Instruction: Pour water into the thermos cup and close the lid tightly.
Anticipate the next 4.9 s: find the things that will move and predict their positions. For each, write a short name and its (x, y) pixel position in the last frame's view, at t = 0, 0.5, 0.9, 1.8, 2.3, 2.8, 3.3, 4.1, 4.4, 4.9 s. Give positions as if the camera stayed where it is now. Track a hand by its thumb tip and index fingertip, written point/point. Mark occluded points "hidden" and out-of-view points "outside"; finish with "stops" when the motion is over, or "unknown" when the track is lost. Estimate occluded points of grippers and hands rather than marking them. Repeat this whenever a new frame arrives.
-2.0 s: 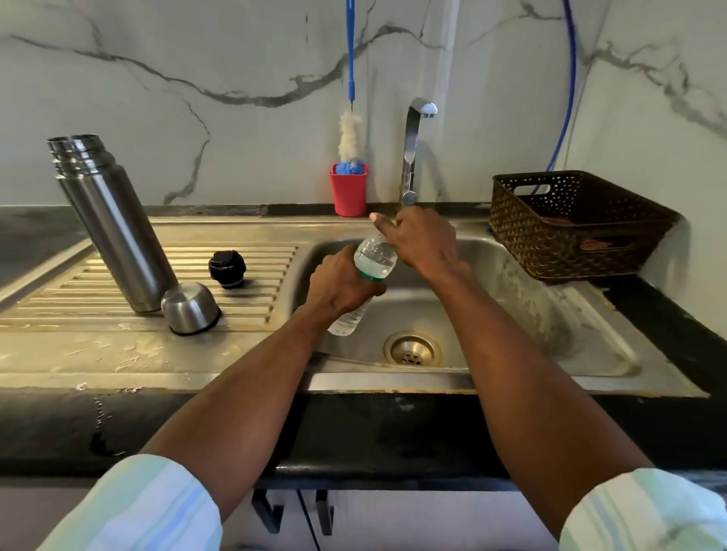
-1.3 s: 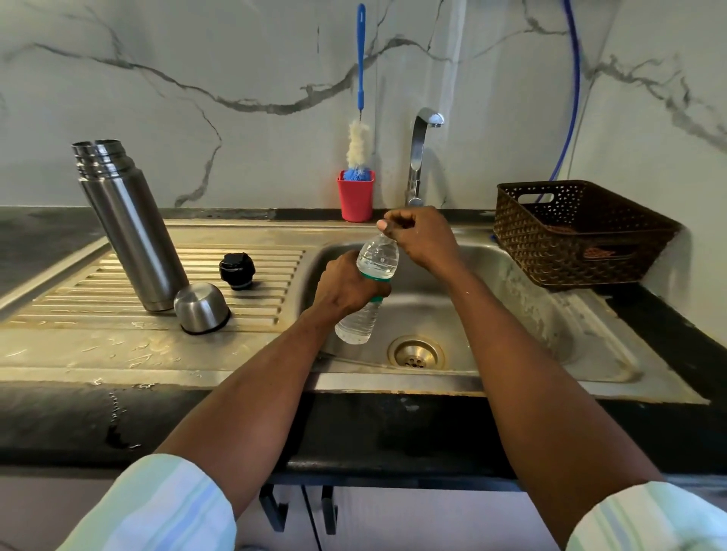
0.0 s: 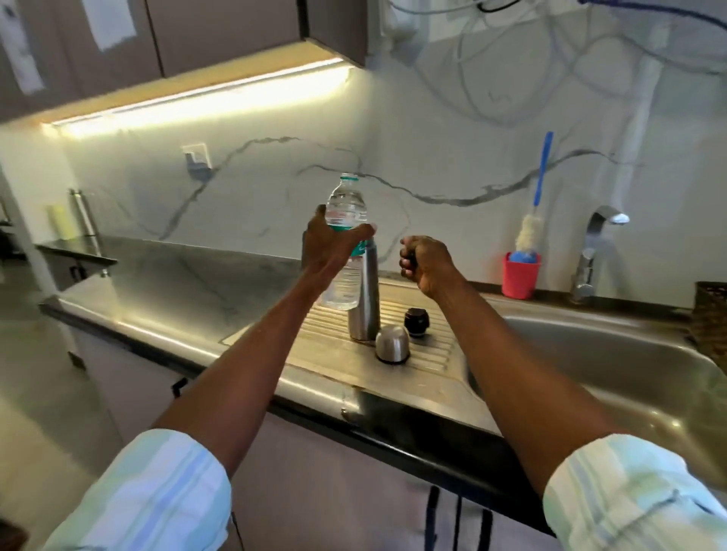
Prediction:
clear plastic water bottle: (344, 242) (300, 244) (302, 237) (299, 229) (298, 227) (297, 223) (297, 220) stops
left hand: (374, 228)/(346, 215) (321, 253)/(307, 219) (322, 251)/(315, 214) (317, 247)/(323, 209) (313, 243)/(323, 206) (309, 238)/(324, 204) (307, 233)/(326, 201) (306, 229)/(327, 200) stops
right hand: (409, 246)/(404, 244) (342, 251)/(363, 253) (345, 258)/(358, 253) (347, 258)/(358, 252) (348, 257)/(358, 251) (349, 257)/(357, 252) (346, 255)/(356, 250) (346, 255)/(358, 244) stops

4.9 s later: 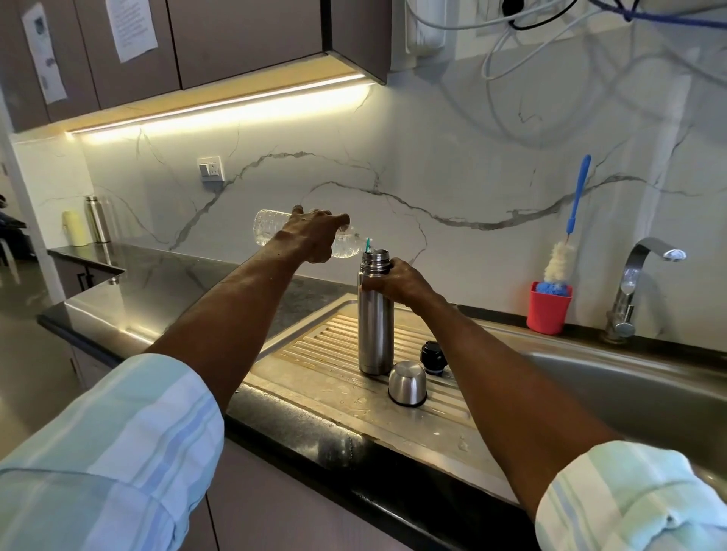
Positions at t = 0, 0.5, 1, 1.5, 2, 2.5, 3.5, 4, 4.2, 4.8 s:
clear plastic water bottle: (310, 235) (311, 233) (312, 228) (314, 227) (316, 221) (323, 207) (334, 197) (395, 253) (491, 327) (605, 435)
left hand: (318, 249)/(344, 219) (319, 245)/(346, 216) (322, 239)/(350, 214) (325, 238)/(351, 214) (325, 238)/(353, 215) (335, 226)/(361, 210) (350, 221)/(370, 203) (414, 262)/(383, 230) (534, 323)/(489, 300) (643, 450)/(609, 397)
right hand: (360, 283)/(373, 268) (359, 283)/(374, 268) (360, 283)/(374, 268) (361, 284)/(374, 268) (361, 285)/(376, 267) (362, 284)/(377, 266) (358, 285)/(381, 269) (460, 302)/(446, 301) (515, 310)/(516, 306) (665, 353)/(663, 364)

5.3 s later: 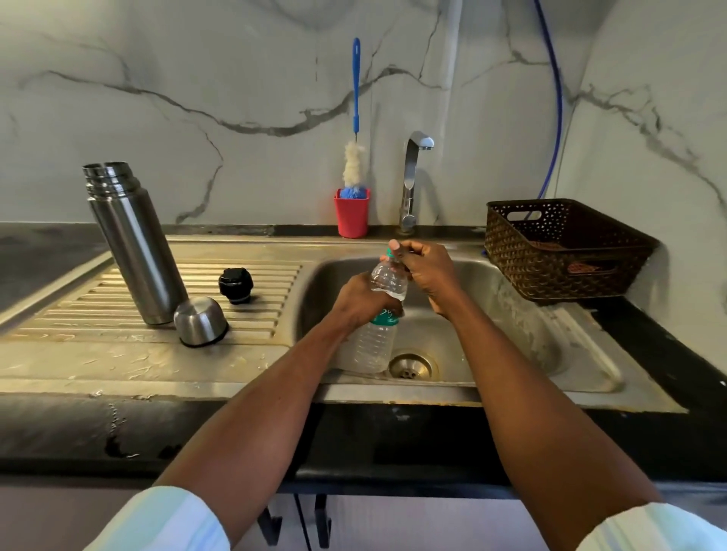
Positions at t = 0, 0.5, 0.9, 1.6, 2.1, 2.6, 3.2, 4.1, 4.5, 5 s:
clear plastic water bottle: (379, 315) (382, 310) (382, 309) (384, 312) (374, 311) (377, 301) (345, 259) (310, 192) stops
small green bottle cap: (391, 252) (396, 245) (394, 245) (392, 249) (386, 251) (392, 244) (351, 201) (306, 149) (308, 150) (302, 147)
left hand: (404, 310)/(390, 288) (404, 305)/(397, 286) (403, 305)/(398, 282) (401, 311)/(400, 289) (394, 308)/(388, 283) (397, 300)/(379, 277) (354, 249)/(332, 246) (287, 245)/(290, 241) (289, 247)/(292, 242) (293, 247)/(297, 243)
right hand: (390, 243)/(387, 249) (404, 241)/(390, 245) (397, 240)/(390, 244) (395, 247)/(385, 250) (387, 245)/(379, 250) (393, 239)/(393, 240) (337, 267)/(353, 246) (304, 201)/(319, 188) (307, 215)/(321, 201) (307, 224)/(312, 210)

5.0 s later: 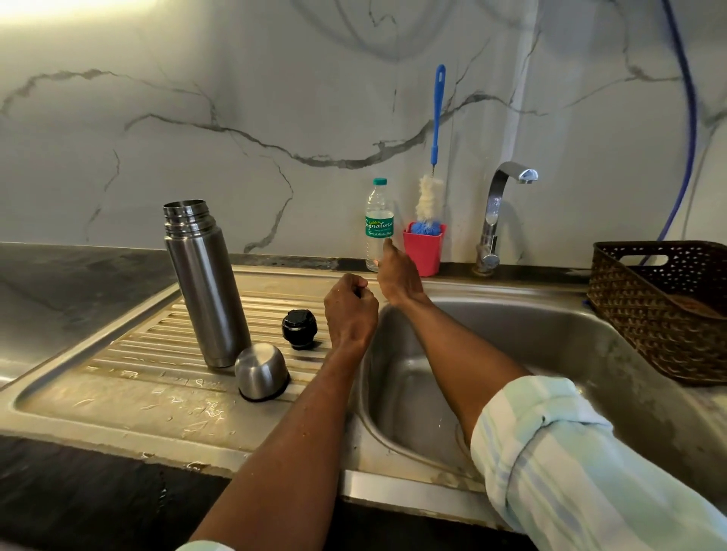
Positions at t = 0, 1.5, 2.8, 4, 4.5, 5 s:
black thermos stopper: (299, 327) (297, 298) (185, 209) stops
left hand: (362, 289)/(366, 285) (237, 307)/(188, 285) (234, 301)/(184, 279) (238, 301)/(187, 280) stops
right hand: (376, 261)/(382, 246) (281, 311)/(293, 291) (169, 205)/(189, 193) (176, 198)/(188, 198) (176, 198)/(205, 199) (148, 213)/(195, 200)

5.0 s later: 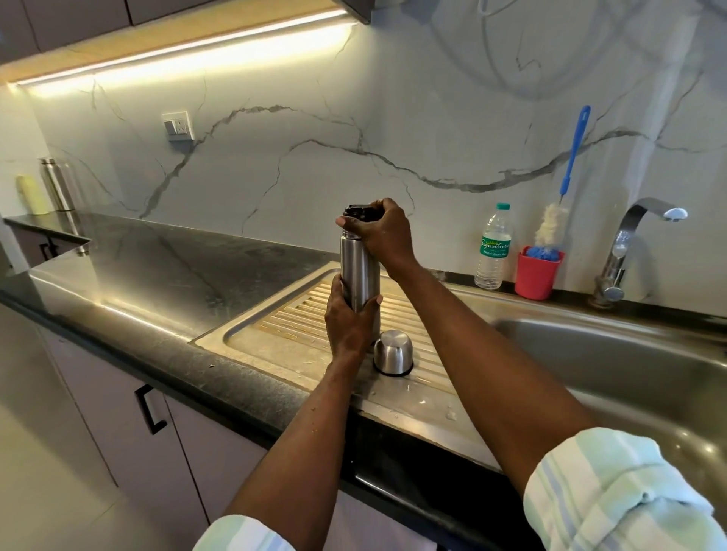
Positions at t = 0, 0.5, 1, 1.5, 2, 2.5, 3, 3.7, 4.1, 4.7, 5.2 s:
steel thermos cup lid: (393, 352) (393, 352) (393, 352) (393, 352) (393, 352) (393, 352) (390, 350) (381, 179) (362, 218) stops
left hand: (381, 295)/(346, 275) (381, 297)/(347, 277) (381, 296)/(343, 279) (380, 296)/(344, 276) (378, 297)/(348, 278) (378, 294)/(350, 282) (341, 318)/(349, 312) (381, 297)/(350, 273) stops
right hand: (338, 219)/(365, 212) (340, 218)/(358, 215) (347, 215)/(358, 212) (350, 221)/(352, 213) (339, 215)/(360, 214) (388, 266)/(394, 272) (382, 374)/(389, 336) (364, 183)/(396, 160) (348, 223)/(362, 204) (344, 222)/(366, 204) (355, 208)/(369, 190)

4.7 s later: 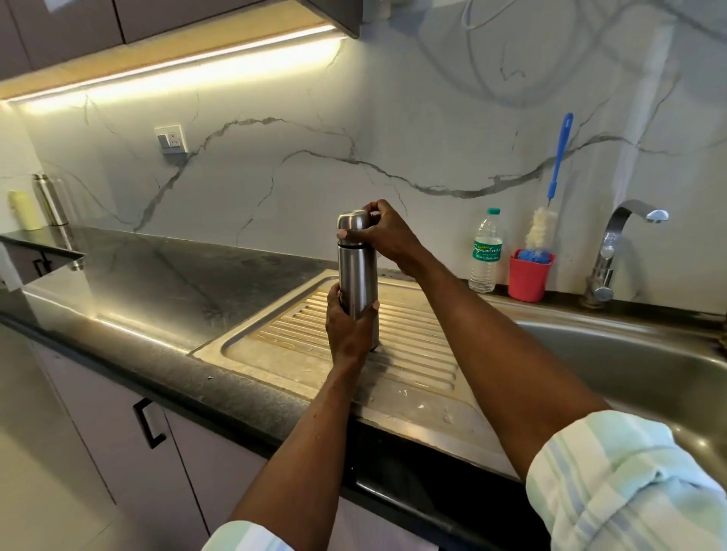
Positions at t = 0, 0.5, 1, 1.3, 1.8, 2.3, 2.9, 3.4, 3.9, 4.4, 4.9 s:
right hand: (338, 232)/(360, 213) (348, 218)/(362, 199) (355, 227)/(360, 210) (330, 231)/(355, 218) (347, 226)/(359, 213) (340, 230)/(355, 213) (334, 234)/(355, 221) (357, 228)/(366, 211) (349, 228)/(371, 210) (344, 232)/(368, 210) (338, 234)/(360, 227)

